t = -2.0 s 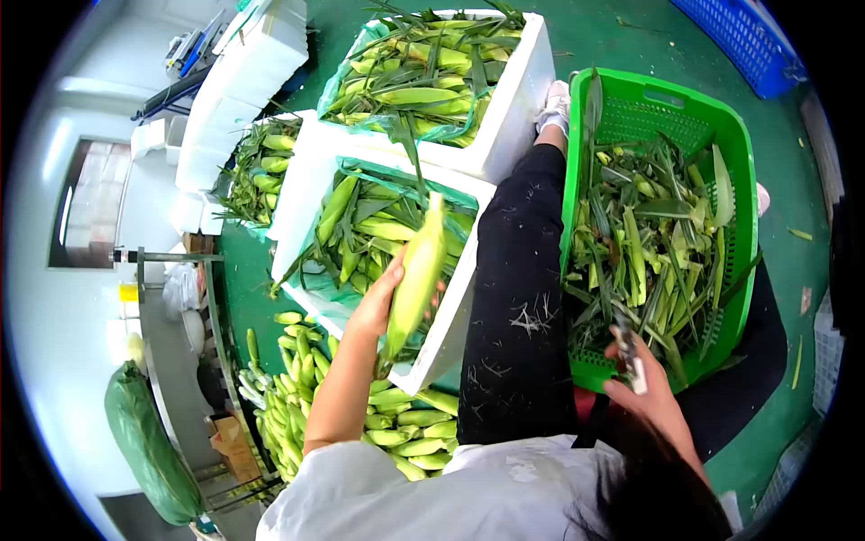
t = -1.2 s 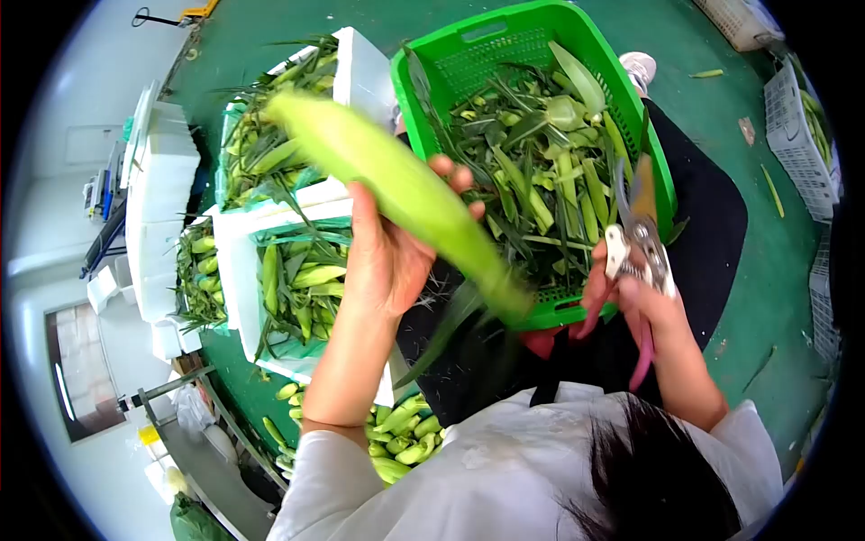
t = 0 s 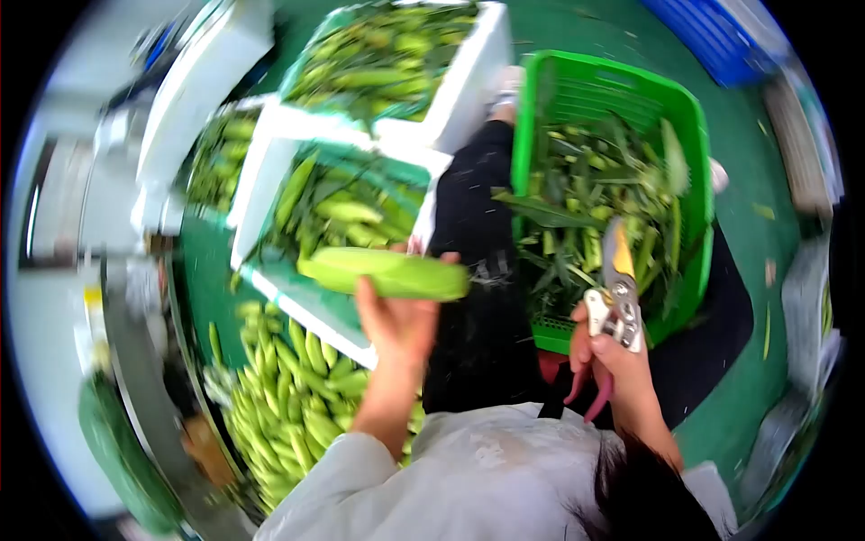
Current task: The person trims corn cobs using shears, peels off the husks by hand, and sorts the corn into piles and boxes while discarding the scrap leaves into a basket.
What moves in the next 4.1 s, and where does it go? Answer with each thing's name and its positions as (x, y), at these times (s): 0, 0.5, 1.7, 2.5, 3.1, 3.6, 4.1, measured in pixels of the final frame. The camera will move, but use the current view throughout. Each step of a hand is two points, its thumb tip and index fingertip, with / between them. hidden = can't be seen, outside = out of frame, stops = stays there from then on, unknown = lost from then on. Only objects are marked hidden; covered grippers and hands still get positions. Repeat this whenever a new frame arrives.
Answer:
pruning shears with pink handles: (616, 308) (587, 348) (693, 333) (672, 343) (686, 354) (647, 348) (644, 322)
green corn cob: hidden hidden (583, 219) (611, 252) (609, 333) (630, 222) (590, 249)
left hand: (359, 281)/(383, 253) (236, 346)/(242, 336) (602, 254)/(571, 207) (612, 288)/(605, 231) (620, 350)/(624, 316) (634, 199)/(602, 166) (549, 224)/(567, 211)
right hand: (591, 341)/(579, 312) (573, 363)/(575, 337) (660, 364)/(679, 296) (658, 378)/(643, 337) (664, 387)/(665, 337) (636, 369)/(624, 328) (616, 339)/(628, 306)

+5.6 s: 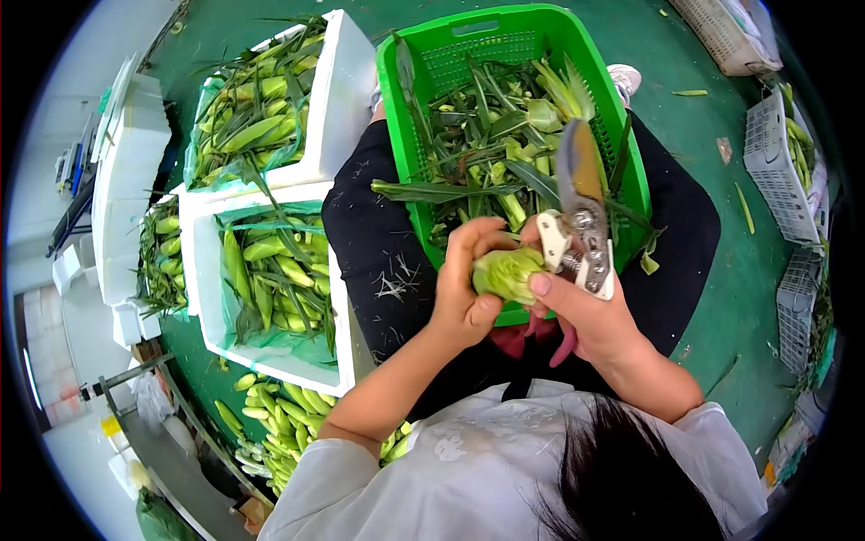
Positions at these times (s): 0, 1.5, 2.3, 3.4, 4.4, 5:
pruning shears with pink handles: (581, 243) (559, 239) (382, 388) (537, 297) (501, 283) (569, 262)
green corn cob: (508, 275) (483, 251) (299, 505) hidden hidden hidden
green corn cob: hidden hidden hidden hidden (332, 264) (457, 276)
left hand: (500, 306)/(487, 215) (411, 240)/(453, 245) (301, 498)/(305, 487) (256, 224)/(259, 223) (348, 289)/(339, 260) (466, 316)/(470, 263)
right hand: (532, 280)/(526, 235) (571, 220)/(540, 196) (394, 417)/(370, 387) (541, 298)/(527, 299) (485, 335)/(475, 249) (552, 302)/(541, 246)

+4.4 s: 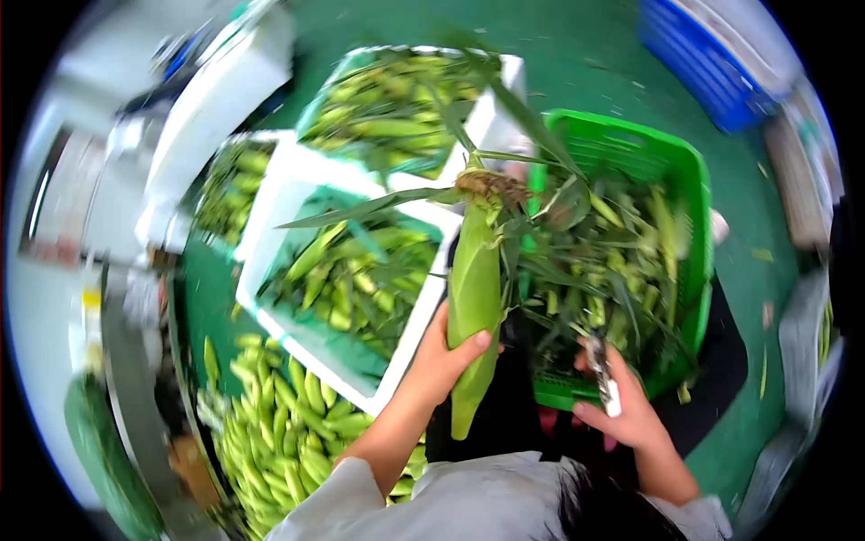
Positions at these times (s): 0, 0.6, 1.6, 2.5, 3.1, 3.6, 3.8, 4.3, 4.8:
pruning shears with pink handles: (603, 376) (645, 375) (639, 365) (625, 344) (581, 400) (613, 402) (606, 387) (596, 334) (658, 382)
green corn cob: (474, 304) (576, 359) (616, 310) (513, 358) (250, 467) hidden hidden hidden hidden
green corn cob: hidden hidden hidden hidden (356, 250) (377, 236) (379, 250) (537, 308) (636, 348)
left hand: (489, 335)/(475, 301) (575, 393)/(582, 351) (596, 292)/(602, 273) (476, 329)/(535, 328) (235, 473)/(237, 461) (361, 243)/(357, 237) (370, 280)/(356, 268) (487, 378)/(471, 312) (563, 376)/(569, 328)
right hand: (575, 411)/(591, 342) (626, 402)/(629, 356) (618, 375)/(630, 353) (601, 369)/(596, 349) (584, 394)/(574, 387) (608, 402)/(592, 397) (605, 393)/(594, 382) (571, 372)/(598, 294) (648, 405)/(636, 393)

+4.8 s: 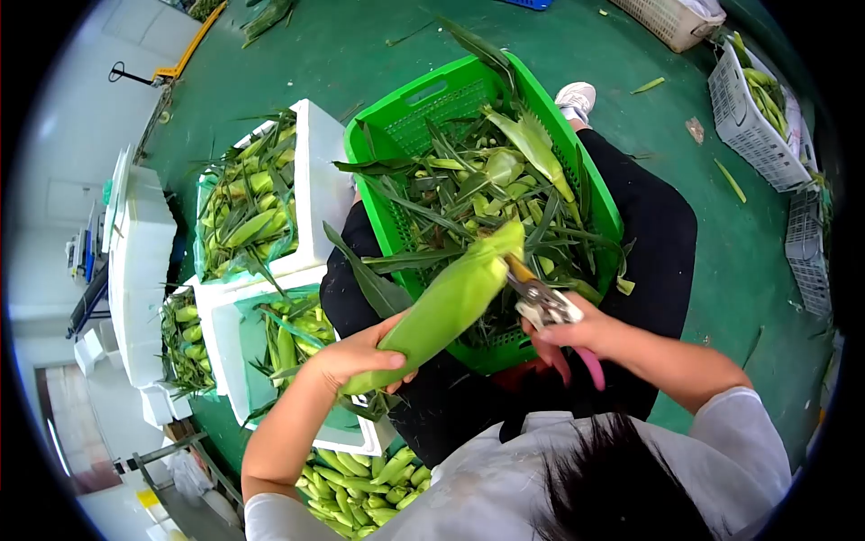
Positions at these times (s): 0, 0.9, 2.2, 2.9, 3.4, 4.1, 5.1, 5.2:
pruning shears with pink handles: (546, 306) (618, 243) (540, 314) (530, 350) (408, 432) hidden (543, 289) (567, 279)
green corn cob: (439, 311) (481, 204) (441, 362) (439, 404) outside hidden hidden hidden
green corn cob: hidden hidden hidden hidden (238, 414) (250, 359) (437, 327) (431, 322)
left hand: (412, 366)/(428, 310) (398, 267)/(380, 212) (421, 363)/(476, 366) (418, 381)/(481, 408) outside (298, 358)/(284, 363) (468, 347)/(453, 310) (454, 337)/(456, 309)
right hand: (543, 337)/(531, 329) (573, 276)/(569, 232) (540, 365)/(503, 298) (534, 383)/(506, 355) (420, 447)/(406, 424) (441, 365)/(440, 359) (540, 319)/(543, 296) (556, 305)/(561, 302)

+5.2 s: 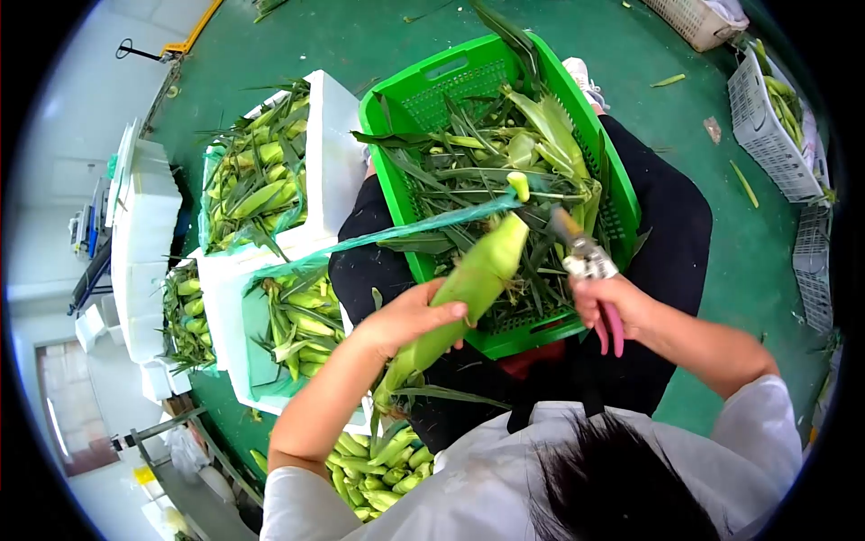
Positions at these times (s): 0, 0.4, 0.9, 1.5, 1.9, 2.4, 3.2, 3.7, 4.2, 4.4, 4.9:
pruning shears with pink handles: (589, 264) (557, 228) (566, 284) (552, 296) (577, 344) (506, 355) hidden hidden (514, 285) (579, 263) (593, 326)
green corn cob: (462, 298) (497, 223) (485, 266) (479, 321) (484, 352) (263, 486) hidden hidden hidden hidden hidden
green corn cob: hidden hidden hidden hidden hidden hidden (280, 327) (267, 324) (437, 265) (498, 273) (463, 313)
left hand: (473, 316)/(474, 288) (462, 255)/(505, 196) (430, 245)/(459, 213) (498, 307)/(479, 276) (480, 354)/(510, 346) (305, 461)/(324, 437) (294, 352)/(279, 357) (284, 322)/(287, 327) (444, 339)/(389, 307) (485, 355)/(456, 295) (447, 369)/(444, 309)
right hand: (577, 289)/(581, 287) (558, 266)/(544, 201) (554, 328)/(546, 278) (542, 341)/(534, 267) (568, 392)/(544, 345) (505, 372)/(498, 356) (511, 331)/(512, 333) (479, 334)/(484, 320) (491, 335)/(482, 268) (560, 308)/(552, 233) (590, 375)/(553, 324)

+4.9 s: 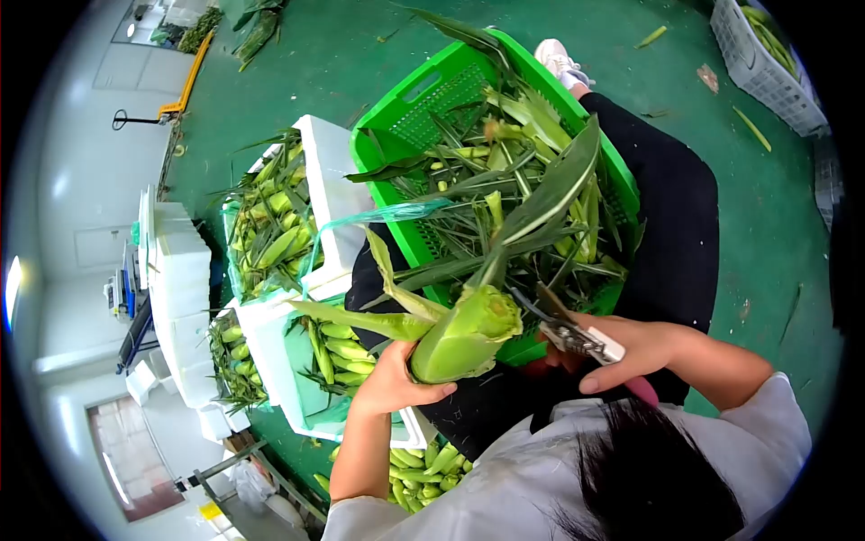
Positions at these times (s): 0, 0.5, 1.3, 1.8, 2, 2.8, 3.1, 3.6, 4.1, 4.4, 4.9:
pruning shears with pink handles: (584, 339) (608, 315) (540, 331) (529, 263) (564, 216) (598, 75) (581, 179) (510, 376) (527, 321) (545, 290) (560, 298)
green corn cob: (464, 338) (440, 203) (398, 314) (368, 325) (326, 432) hidden hidden hidden hidden hidden hidden
green corn cob: hidden hidden hidden hidden hidden hidden hidden (311, 430) (431, 317) (456, 334) (451, 351)
left hand: (453, 392)/(447, 336) (436, 234)/(460, 198) (351, 310)/(386, 274) (338, 339)/(357, 304) (310, 441)/(316, 415) (331, 417)/(329, 421) (365, 379)/(371, 381) (327, 453)/(340, 430) (450, 356)/(426, 318) (463, 377)/(464, 330) (437, 394)/(470, 359)
right hand: (580, 390)/(546, 340) (593, 363)/(570, 314) (523, 355)/(518, 331) (511, 294)/(506, 260) (540, 243)/(545, 211) (585, 112)/(583, 82) (553, 304)/(553, 285) (509, 401)/(503, 369) (516, 385)/(498, 309) (548, 330)/(522, 256) (556, 348)/(544, 320)

